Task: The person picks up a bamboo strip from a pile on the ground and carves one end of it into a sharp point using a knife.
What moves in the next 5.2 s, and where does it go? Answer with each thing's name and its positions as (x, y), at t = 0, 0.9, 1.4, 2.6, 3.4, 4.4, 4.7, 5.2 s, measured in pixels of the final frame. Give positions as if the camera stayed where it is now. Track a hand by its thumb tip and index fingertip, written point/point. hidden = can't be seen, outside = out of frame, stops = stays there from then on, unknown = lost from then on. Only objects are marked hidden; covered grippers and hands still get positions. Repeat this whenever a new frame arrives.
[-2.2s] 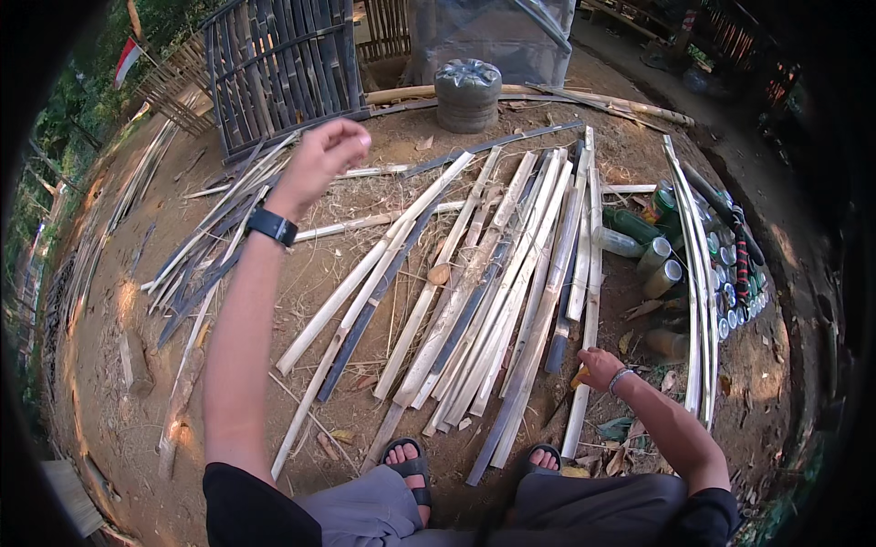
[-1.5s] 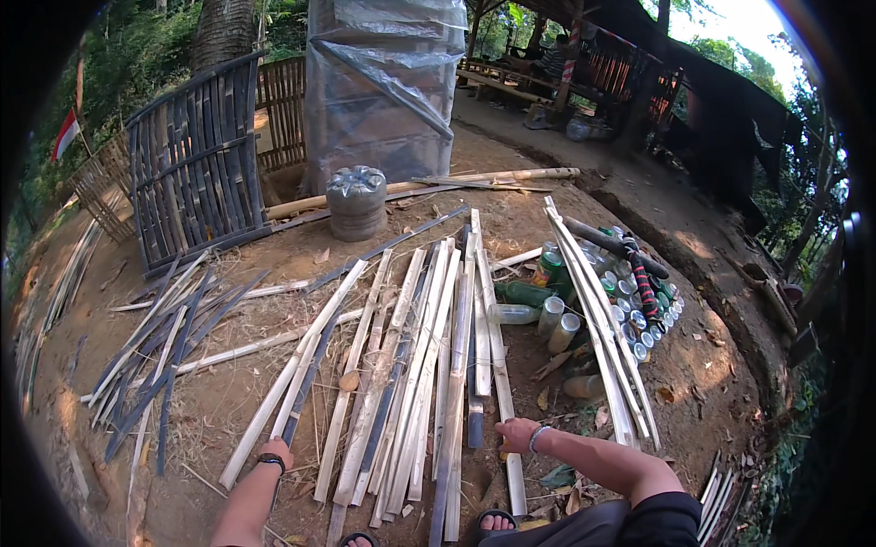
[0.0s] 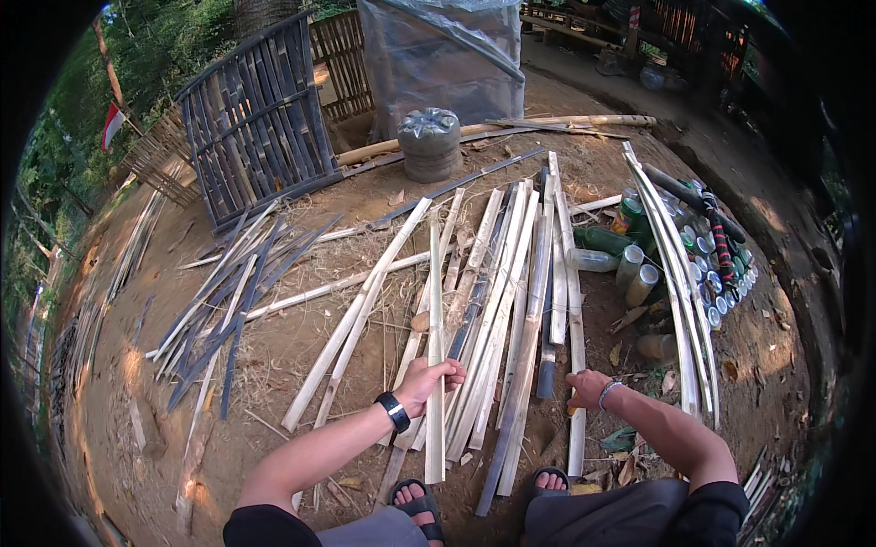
knife with yellow handle: (572, 405) (572, 398) (569, 397) (566, 405) (565, 405) (656, 74) (603, 94) (548, 66)
wide tan bamboo strip: (420, 315) (420, 315) (420, 315) (416, 307) (467, 205) (478, 99) (471, 255) (475, 380)
narrow pale bamboo strip with dark back: (435, 342) (399, 328) (397, 306) (393, 316) stops
left hand: (454, 369)/(460, 371) (384, 387)/(382, 388) (381, 401)/(368, 389) (397, 356)/(411, 365) (444, 341)/(436, 335) (405, 269)/(392, 256) (372, 393)/(358, 365) (413, 483)/(428, 432)
right hand: (570, 405)/(575, 388) (570, 405)/(575, 388) (569, 405)/(572, 389) (567, 404)/(569, 389) (564, 405)/(566, 389) (692, 97)/(680, 104) (650, 106)/(628, 111) (595, 97)/(563, 103)

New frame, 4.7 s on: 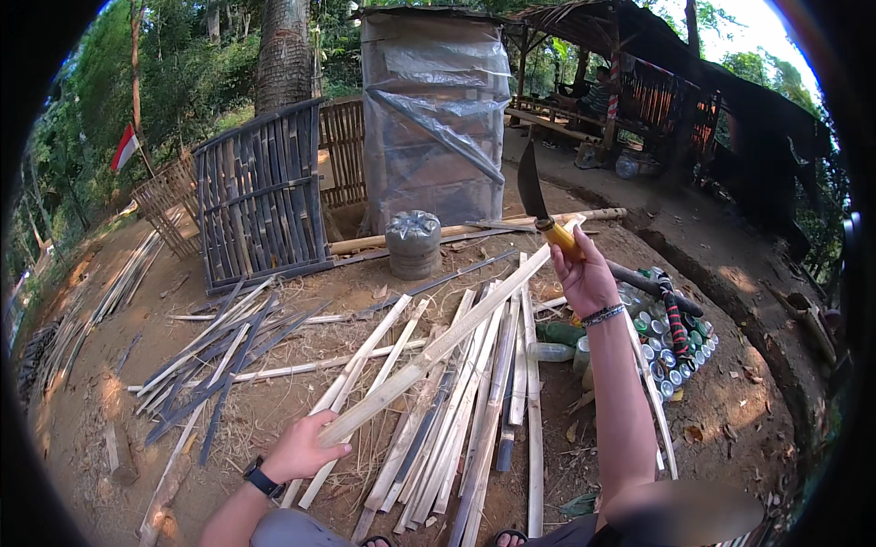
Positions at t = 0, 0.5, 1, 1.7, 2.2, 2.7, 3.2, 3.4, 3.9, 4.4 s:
knife with yellow handle: (543, 222) (501, 203) (505, 231) (442, 453) (411, 473) (426, 464) (413, 481) (418, 471) stops
wide tan bamboo strip: (438, 350) (436, 449) (370, 432) (351, 450) (357, 458) (356, 453) (347, 450) (346, 449) (364, 449) (367, 451)
left hand: (352, 449)/(342, 428) (381, 515)/(395, 482) (243, 461)/(252, 435) (150, 460)/(172, 432) (128, 522)/(145, 463) (146, 489)/(176, 450) (133, 469)/(174, 456) (139, 457)/(177, 446) (160, 488)/(191, 466) (163, 501)/(197, 478)
right hand: (581, 227)/(564, 233) (535, 227)/(512, 231) (502, 250)/(489, 245) (446, 471)/(460, 466) (426, 487)/(438, 479) (435, 480)/(446, 474) (424, 495)/(436, 489) (426, 491)/(437, 487) stops

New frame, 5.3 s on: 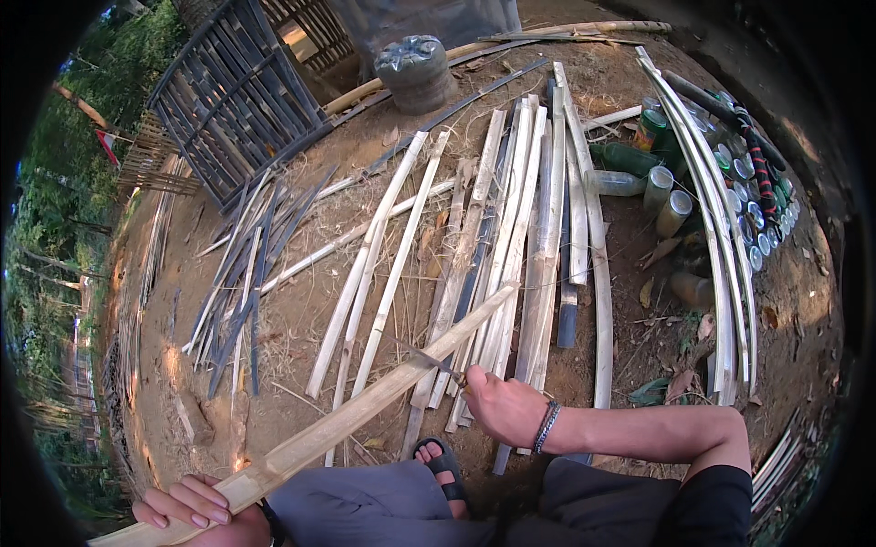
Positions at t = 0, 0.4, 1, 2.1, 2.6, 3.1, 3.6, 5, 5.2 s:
knife with yellow handle: (456, 373) (436, 393) (440, 385) (468, 359) (445, 395) (477, 373) (448, 388) (439, 384) (466, 364)
left hand: outside/(168, 523) outside/(169, 520) outside/(167, 520) outside/(169, 526) outside/(167, 520) (140, 535)/(157, 501) outside/(165, 520) outside/(167, 523) outside/(170, 530)
right hand: (466, 401)/(480, 390) (465, 406)/(476, 393) (470, 402)/(481, 390) (474, 388)/(487, 374) (471, 402)/(486, 386) (484, 393)/(497, 380) (467, 402)/(483, 387) (477, 401)/(484, 389) (491, 387)/(496, 376)

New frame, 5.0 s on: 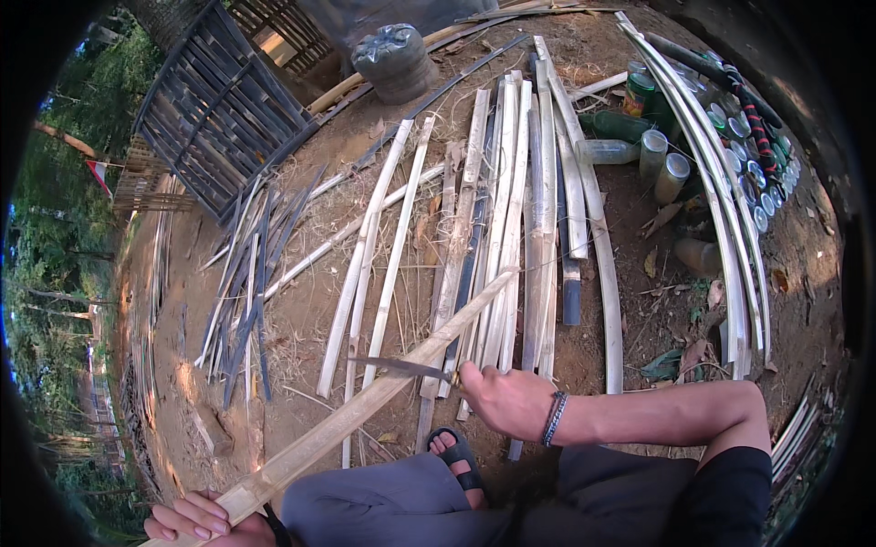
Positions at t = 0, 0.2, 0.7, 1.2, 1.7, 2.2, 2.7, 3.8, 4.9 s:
knife with yellow handle: (442, 375) (468, 352) (440, 383) (461, 351) (459, 357) (449, 364) (482, 336) (433, 385) (453, 358)
wide tan bamboo strip: (349, 416) (351, 418) (355, 415) (356, 407) (358, 414) (355, 404) stops
left hand: outside/(176, 532) outside/(179, 538) outside/(173, 538) outside/(172, 530) outside/(165, 542) outside/(165, 536) stops
right hand: (482, 389)/(488, 376) (496, 374)/(500, 362) (481, 389)/(485, 377) (494, 380)/(495, 367) (493, 387)/(489, 373) (489, 392)/(488, 375) (507, 364)/(508, 350) (482, 392)/(480, 379) (488, 388)/(488, 371)

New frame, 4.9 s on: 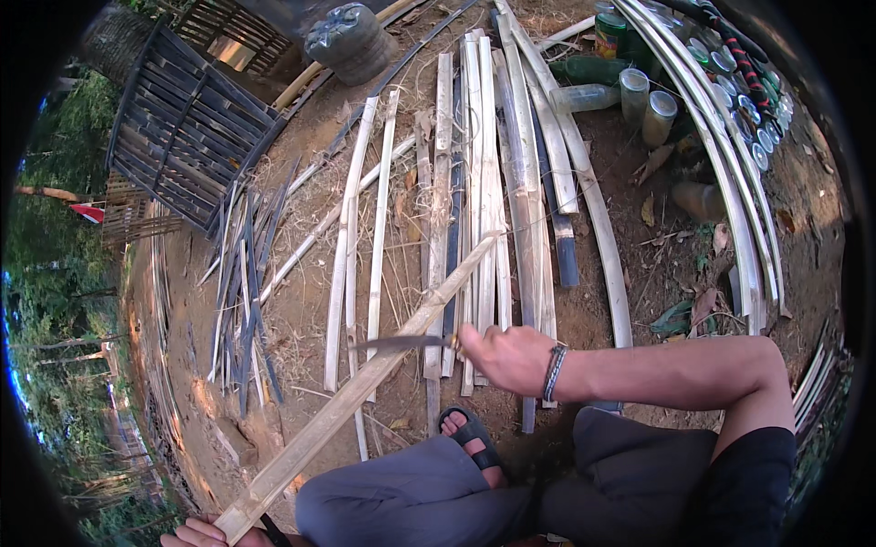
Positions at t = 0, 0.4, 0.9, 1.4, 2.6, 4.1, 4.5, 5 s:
knife with yellow handle: (442, 341) (477, 301) (452, 324) (450, 353) (449, 335) (481, 283) (472, 281) (479, 288)
wide tan bamboo strip: (348, 398) (350, 393) (348, 391) (347, 391) (341, 395) (162, 324) (132, 341) (131, 349)
right hand: (484, 368)/(481, 350) (496, 332)/(498, 318) (489, 341)/(490, 330) (483, 356)/(492, 339) (487, 330)/(492, 317) (483, 316)/(499, 305) (486, 311)/(502, 299) (487, 320)/(502, 304)

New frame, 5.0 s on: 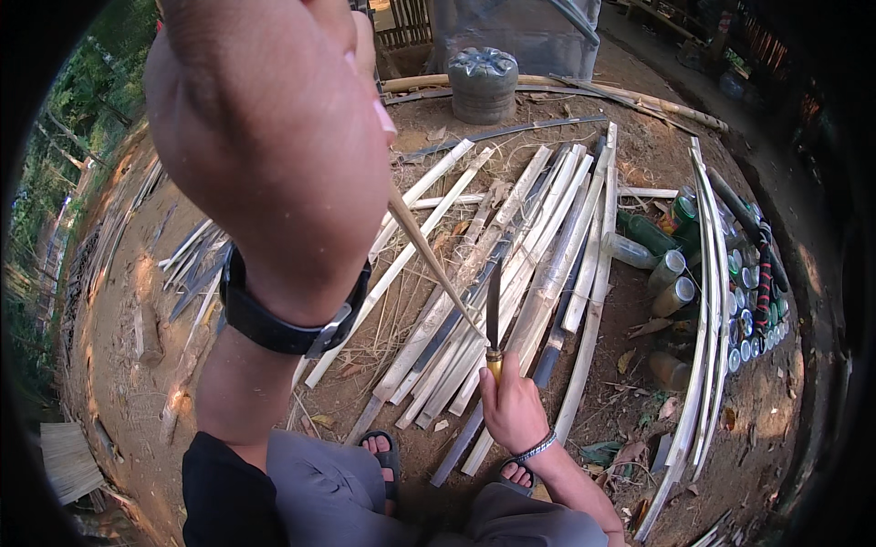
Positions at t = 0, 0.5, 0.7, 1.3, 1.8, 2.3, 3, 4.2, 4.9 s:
knife with yellow handle: (493, 347) (518, 336) (490, 356) (531, 325) (542, 338) (518, 340) (506, 336) (494, 361) (518, 322)
wide tan bamboo strip: (407, 222) (378, 208) (409, 234) (356, 224) (350, 212) (381, 208) (354, 210) (421, 220) (385, 216)
right hand: (485, 375)/(501, 369) (488, 368)/(508, 358) (482, 378)/(500, 375) (505, 359)/(525, 343) (497, 362)/(517, 350) (495, 371)/(514, 355) (498, 370)/(515, 360) (491, 373)/(507, 372) (499, 358)/(520, 350)

